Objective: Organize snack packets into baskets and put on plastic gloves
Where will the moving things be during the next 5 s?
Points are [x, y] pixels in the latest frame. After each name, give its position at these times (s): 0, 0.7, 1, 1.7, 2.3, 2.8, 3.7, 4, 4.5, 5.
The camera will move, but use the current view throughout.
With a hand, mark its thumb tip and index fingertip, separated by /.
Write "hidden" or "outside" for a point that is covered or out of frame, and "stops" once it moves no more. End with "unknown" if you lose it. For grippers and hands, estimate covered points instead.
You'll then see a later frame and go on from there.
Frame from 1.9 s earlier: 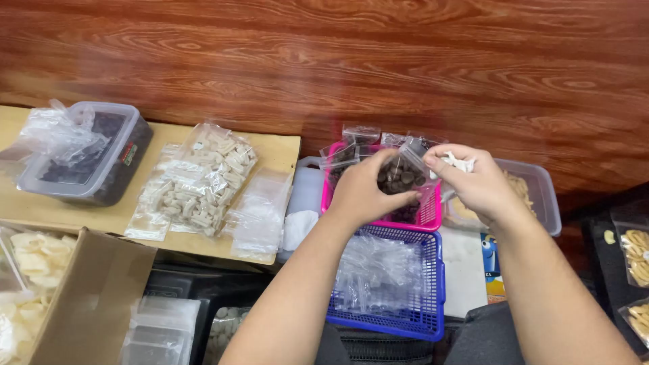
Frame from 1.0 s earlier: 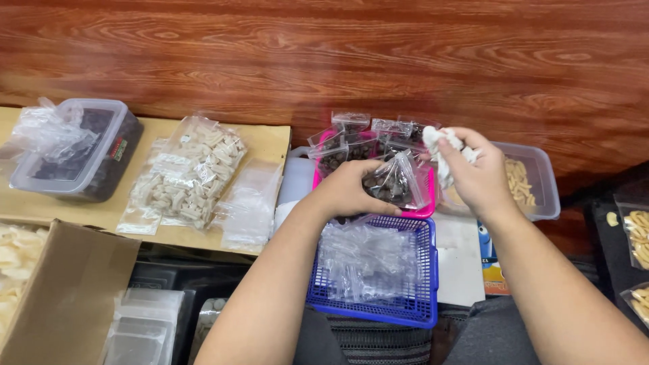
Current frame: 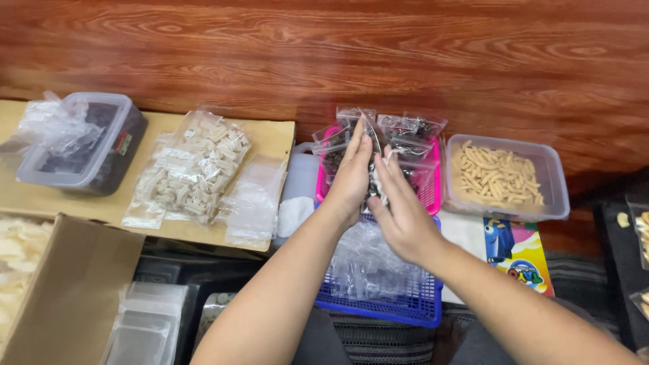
crumpled white tissue: [379, 178] [388, 186] [395, 184] [413, 179] [459, 150] [482, 185] [428, 148] [464, 139] [440, 166] [441, 161]
clear packet of dark round snacks: [373, 167] [381, 171] [403, 153] [397, 165] [426, 203] [420, 204] [418, 200] [413, 200] [401, 207] [398, 177]
left hand: [366, 137]/[363, 118] [370, 142]/[361, 122] [405, 156]/[376, 123] [376, 129]/[402, 134] [426, 156]/[452, 191] [421, 147]/[452, 185] [416, 142]/[440, 163] [414, 150]/[436, 192] [422, 162]/[433, 183] [383, 137]/[390, 145]
right hand: [373, 195]/[376, 155] [383, 194]/[387, 169] [400, 160]/[389, 157] [414, 185]/[397, 158] [455, 153]/[447, 138] [501, 156]/[468, 180] [434, 154]/[423, 130] [479, 127]/[472, 107] [420, 167]/[413, 163] [424, 152]/[421, 148]

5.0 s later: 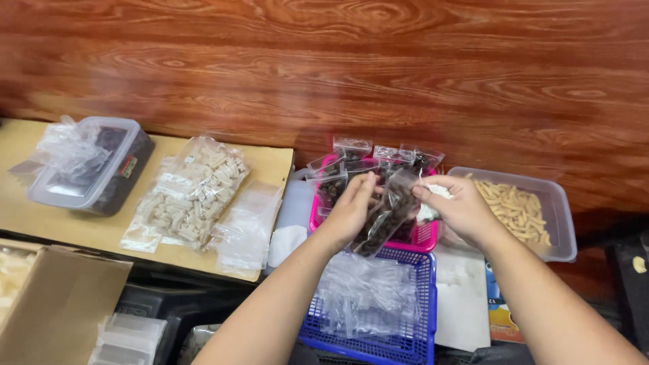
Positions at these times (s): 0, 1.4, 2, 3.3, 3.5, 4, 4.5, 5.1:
crumpled white tissue: [432, 200] [464, 162] [437, 162] [394, 176] [391, 182] [391, 187] [437, 174] [460, 172]
clear packet of dark round snacks: [387, 215] [435, 133] [403, 147] [379, 170] [378, 163] [381, 169] stops
clear packet of dark round snacks: [352, 150] [352, 150] [352, 150] [352, 150] [352, 150] [354, 144] [405, 121] [422, 197]
left hand: [371, 175]/[380, 181] [419, 170]/[397, 147] [403, 181]/[394, 166] [329, 149]/[326, 140] [343, 151]/[335, 150] [339, 128]/[340, 127] [392, 99]/[395, 97] [423, 158]/[426, 139]
right hand: [414, 190]/[413, 185] [472, 145]/[473, 140] [428, 152]/[430, 144] [393, 179]/[384, 167] [391, 186]/[378, 176] [390, 189]/[379, 182] [421, 174]/[438, 146] [436, 172]/[466, 150]

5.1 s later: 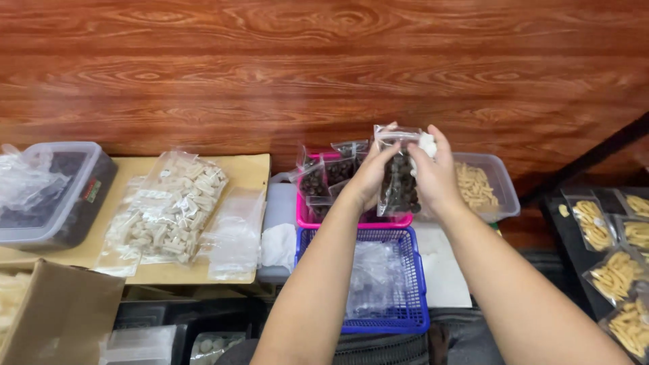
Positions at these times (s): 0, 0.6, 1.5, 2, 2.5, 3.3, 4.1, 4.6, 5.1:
crumpled white tissue: [426, 147] [429, 151] [491, 176] [477, 184] [461, 178] [430, 171] [447, 169] [425, 201] [437, 183]
clear packet of dark round snacks: [399, 174] [418, 192] [420, 187] [418, 216] [431, 200] [423, 203] [431, 194] [417, 186] [432, 211]
left hand: [395, 140]/[393, 126] [416, 128]/[433, 137] [414, 142]/[444, 177] [433, 171]/[439, 186] [430, 154]/[429, 163] [401, 155]/[416, 162] [447, 170]/[436, 154] [411, 163]/[415, 155] [434, 170]/[432, 162]
right hand: [408, 149]/[427, 129] [427, 162]/[424, 137] [487, 165]/[476, 162] [456, 192]/[454, 180] [451, 174]/[445, 159] [431, 170]/[420, 148] [458, 165]/[459, 161] [421, 184]/[417, 156] [436, 174]/[434, 144]

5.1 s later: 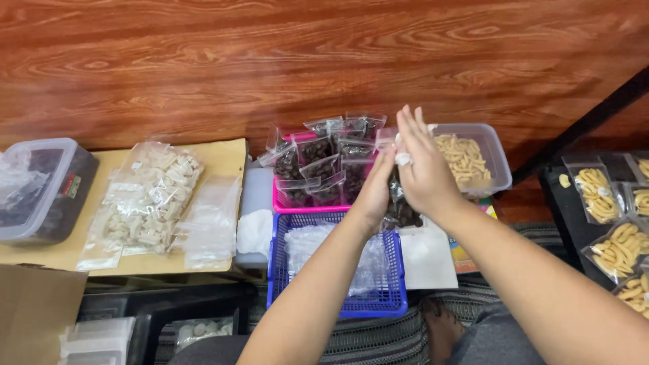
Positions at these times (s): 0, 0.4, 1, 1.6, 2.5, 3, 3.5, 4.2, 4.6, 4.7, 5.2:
crumpled white tissue: [403, 157] [368, 210] [457, 129] [427, 152] [461, 160] [431, 150] [371, 123] [320, 124] [312, 129] [311, 126] [327, 124]
clear packet of dark round snacks: [400, 188] [364, 152] [412, 200] [413, 200] [398, 195] [374, 174] [332, 118] [314, 139] [307, 144] [309, 142] [314, 145]
left hand: [396, 143]/[401, 134] [344, 137]/[387, 136] [416, 158]/[443, 168] [422, 142]/[435, 138] [398, 153]/[415, 162] [377, 146]/[361, 149] [277, 158]/[273, 146] [289, 152]/[278, 142] [286, 152]/[282, 143] [286, 154]/[284, 145] [290, 158]/[282, 143]
right hand: [401, 146]/[397, 113] [364, 198]/[348, 166] [461, 111]/[447, 101] [427, 136]/[418, 111] [435, 154]/[427, 151] [399, 152]/[401, 145] [356, 106]/[359, 103] [314, 120]/[308, 114] [314, 128]/[299, 118] [314, 127]/[301, 115] [314, 119]/[325, 127]

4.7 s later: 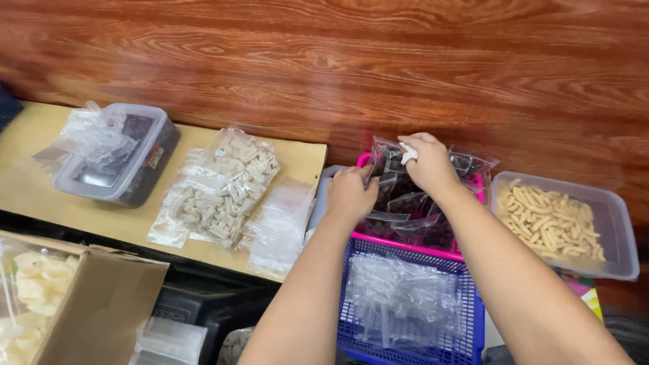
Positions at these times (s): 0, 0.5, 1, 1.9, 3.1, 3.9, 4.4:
crumpled white tissue: [408, 153] [435, 162] [507, 233] [415, 163] [425, 153] [430, 160] [434, 173]
clear packet of dark round snacks: [393, 165] [405, 174] [405, 174] [397, 163] [412, 178] [413, 182] [419, 180]
clear packet of dark round snacks: [375, 180] [377, 185] [374, 192] [378, 187] [381, 195] [381, 195] hidden
left hand: [377, 181]/[374, 169] [383, 189]/[376, 168] [367, 181]/[372, 176] [359, 183]/[371, 179] [373, 172]/[360, 159] [377, 172]/[364, 150] [382, 179]/[379, 159]
right hand: [411, 155]/[399, 139] [423, 154]/[431, 163] [503, 236]/[494, 235] [410, 164]/[405, 152] [430, 157]/[426, 149] [425, 167]/[415, 158] [438, 177]/[429, 174]

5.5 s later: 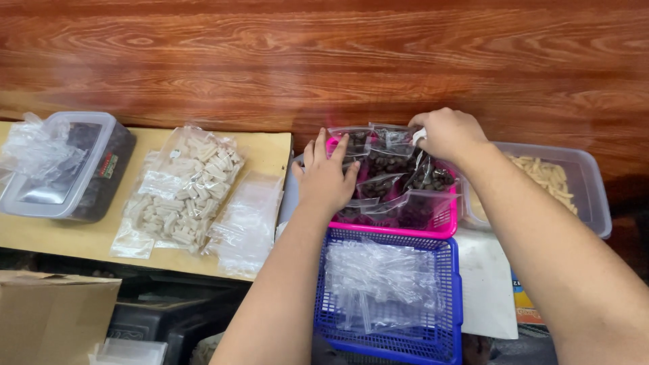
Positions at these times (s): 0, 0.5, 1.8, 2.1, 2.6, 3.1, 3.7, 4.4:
crumpled white tissue: [418, 136] [440, 140] [410, 148] [407, 151] [407, 147] [401, 170] stops
clear packet of dark round snacks: hidden hidden hidden hidden hidden hidden [337, 173] [351, 176]
clear packet of dark round snacks: [432, 172] [440, 173] [436, 189] stops
left hand: [357, 164]/[346, 138] [381, 169]/[378, 145] [381, 170]/[373, 143] [381, 185]/[374, 158] [373, 182]/[376, 177] [370, 180]/[367, 154] [322, 174]/[326, 164] [338, 167]/[345, 150]
right hand: [421, 141]/[414, 128] [440, 144]/[427, 130] [413, 151]/[408, 146] [412, 155]/[400, 144] [403, 153]/[394, 132] [404, 176]/[399, 171] [407, 170]/[397, 166] [402, 175]/[394, 164]

